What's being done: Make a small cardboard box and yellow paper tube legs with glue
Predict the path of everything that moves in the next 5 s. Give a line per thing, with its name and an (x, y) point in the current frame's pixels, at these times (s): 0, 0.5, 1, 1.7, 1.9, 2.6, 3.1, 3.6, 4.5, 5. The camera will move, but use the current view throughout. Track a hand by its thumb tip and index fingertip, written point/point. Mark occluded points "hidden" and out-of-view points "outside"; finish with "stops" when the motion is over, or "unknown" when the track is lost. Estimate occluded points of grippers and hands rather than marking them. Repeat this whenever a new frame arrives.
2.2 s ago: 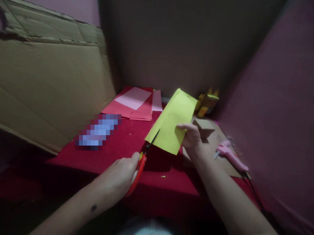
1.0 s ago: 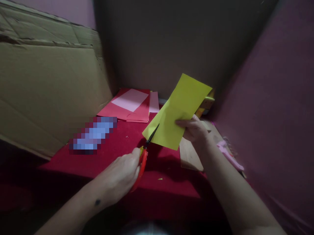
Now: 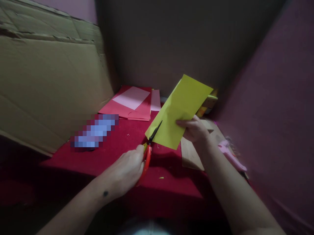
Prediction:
red and yellow scissors: (149, 144) (149, 144) (149, 144) (150, 145) (150, 145) (151, 144) (151, 141) (152, 135) (153, 131) (153, 130)
yellow paper strip: (181, 112) (178, 115) (180, 116) (177, 118) (176, 120) (175, 122) (173, 123) (172, 125) (172, 124) (171, 126)
yellow paper sheet: hidden hidden (154, 128) (154, 119) (152, 121) (150, 123) (149, 122) (143, 126) (148, 121) (149, 120)
left hand: (145, 156)/(142, 167) (145, 150)/(143, 165) (147, 154)/(143, 164) (149, 158)/(148, 161) (149, 155)/(148, 161) (154, 155)/(150, 164) (153, 152)/(149, 160) (155, 148)/(149, 153) (154, 142)/(150, 147) (156, 141)/(150, 144)
right hand: (177, 123)/(177, 111) (176, 125)/(174, 110) (175, 127)/(174, 115) (174, 123)/(172, 116) (173, 124)/(172, 116) (172, 127)/(169, 119) (170, 129)/(168, 120) (170, 130)/(167, 122) (168, 131)/(166, 122) (167, 132)/(165, 122)

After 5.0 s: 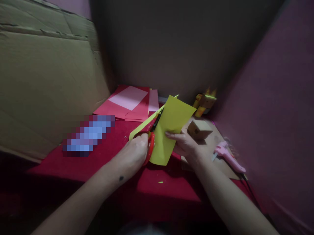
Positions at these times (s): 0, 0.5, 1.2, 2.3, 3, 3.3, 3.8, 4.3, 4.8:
red and yellow scissors: (152, 132) (152, 128) (136, 101) (149, 121) (149, 123) (150, 122) (144, 110) (150, 112) (140, 113)
yellow paper strip: (170, 129) (168, 130) (165, 132) (164, 136) (163, 138) (163, 138) (206, 121) (180, 128) (173, 129)
yellow paper sheet: (147, 121) (144, 119) (142, 118) (142, 118) (142, 118) (142, 118) (153, 121) (148, 115) (149, 119)
left hand: (154, 144)/(148, 147) (156, 141)/(153, 142) (140, 116)/(138, 115) (154, 134)/(150, 134) (152, 134)/(148, 136) (151, 133)/(148, 136) (142, 123)/(140, 117) (149, 120)/(145, 116) (146, 113)/(142, 114)
right hand: (166, 135)/(164, 124) (165, 134)/(164, 121) (167, 130)/(162, 121) (165, 134)/(160, 125) (163, 136)/(159, 127) (163, 136)/(159, 127) (199, 118)/(196, 109) (184, 123)/(183, 119) (177, 123)/(172, 120)

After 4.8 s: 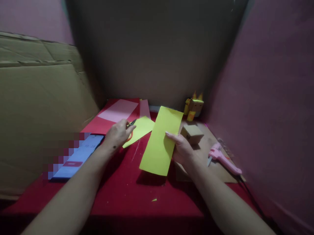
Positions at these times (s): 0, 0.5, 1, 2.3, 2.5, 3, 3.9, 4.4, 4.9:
red and yellow scissors: (129, 127) (127, 130) (126, 133) stops
yellow paper strip: (162, 140) (165, 138) (148, 172) (148, 169) (147, 170) (148, 171) (146, 168) stops
left hand: (136, 126)/(132, 127) (149, 137)/(154, 133) (127, 192)/(141, 188) (142, 192)/(143, 191) (141, 196)/(143, 194) (143, 186)/(138, 196) (145, 190)/(140, 197) (144, 184)/(143, 187) (139, 190)/(143, 185)
right hand: (165, 133)/(161, 130) (160, 140)/(158, 132) (159, 201)/(152, 198) (156, 194)/(151, 191) (155, 194)/(152, 190) (153, 188)/(153, 188) (155, 192)/(152, 192) (155, 183)/(154, 188) (155, 189)/(152, 186)

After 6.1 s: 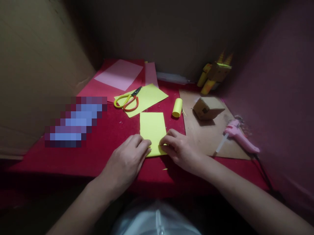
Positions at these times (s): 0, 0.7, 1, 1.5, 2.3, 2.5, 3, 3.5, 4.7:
yellow paper strip: (153, 134) (153, 135) (152, 134) (152, 131) (153, 128) (153, 127) (151, 127) (152, 130) (151, 133)
left hand: (148, 149)/(149, 151) (151, 155)/(150, 154) (150, 152)/(150, 150) (149, 147)/(150, 146) (148, 135)/(146, 137) (148, 133)/(145, 137) (148, 141)/(146, 139) (150, 135)/(147, 137) (147, 136)/(145, 135)
right hand: (164, 146)/(161, 149) (164, 154)/(158, 149) (165, 151)/(165, 150) (163, 141)/(161, 141) (160, 138)/(158, 138) (157, 140)/(156, 136) (158, 137)/(160, 137) (158, 135)/(159, 135) (153, 140)/(154, 141)

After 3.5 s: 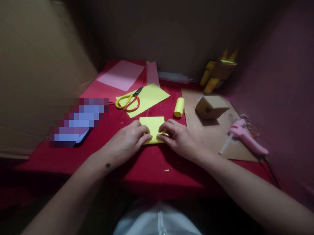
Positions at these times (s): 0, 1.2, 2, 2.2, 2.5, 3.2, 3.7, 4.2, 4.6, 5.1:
yellow paper strip: (153, 131) (152, 134) (150, 135) (148, 137) (149, 137) (155, 128) (162, 125) (165, 129) (196, 105) (181, 112)
yellow paper tube: (179, 108) (179, 108) (179, 108) (179, 108) (179, 108) (179, 108) (179, 108) (179, 108) (180, 101) (165, 104)
left hand: (151, 135)/(148, 137) (148, 137)/(146, 136) (148, 133)/(144, 133) (150, 135)/(143, 135) (151, 137)/(142, 138) (153, 126)/(151, 124) (167, 119)/(163, 120) (166, 100)/(178, 94) (178, 110)/(182, 108) (167, 108)/(168, 101)
right hand: (159, 136)/(160, 135) (153, 141)/(155, 142) (154, 132)/(152, 134) (151, 135)/(152, 137) (151, 137)/(149, 135) (155, 132)/(153, 133) (155, 133)/(156, 127) (160, 136)/(160, 133) (190, 105)/(186, 104) (174, 112)/(173, 108)

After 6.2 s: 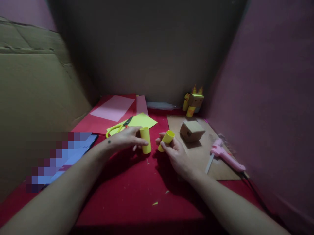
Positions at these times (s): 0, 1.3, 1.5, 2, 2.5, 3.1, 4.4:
yellow paper strip: (166, 140) (161, 148) (162, 150) (161, 141) (162, 141) (164, 135) (161, 128)
yellow paper tube: (146, 140) (167, 133) stops
left hand: (151, 143)/(148, 139) (156, 152)/(156, 154) (153, 152)/(153, 155) (147, 139)/(146, 146) (149, 142)/(147, 147) (159, 138)/(156, 154) (155, 131)/(157, 144)
right hand: (160, 141)/(160, 136) (161, 151)/(157, 142) (162, 151)/(157, 145) (168, 135)/(164, 135) (168, 132)/(165, 138) (169, 138)/(170, 133) (171, 135)/(169, 133)

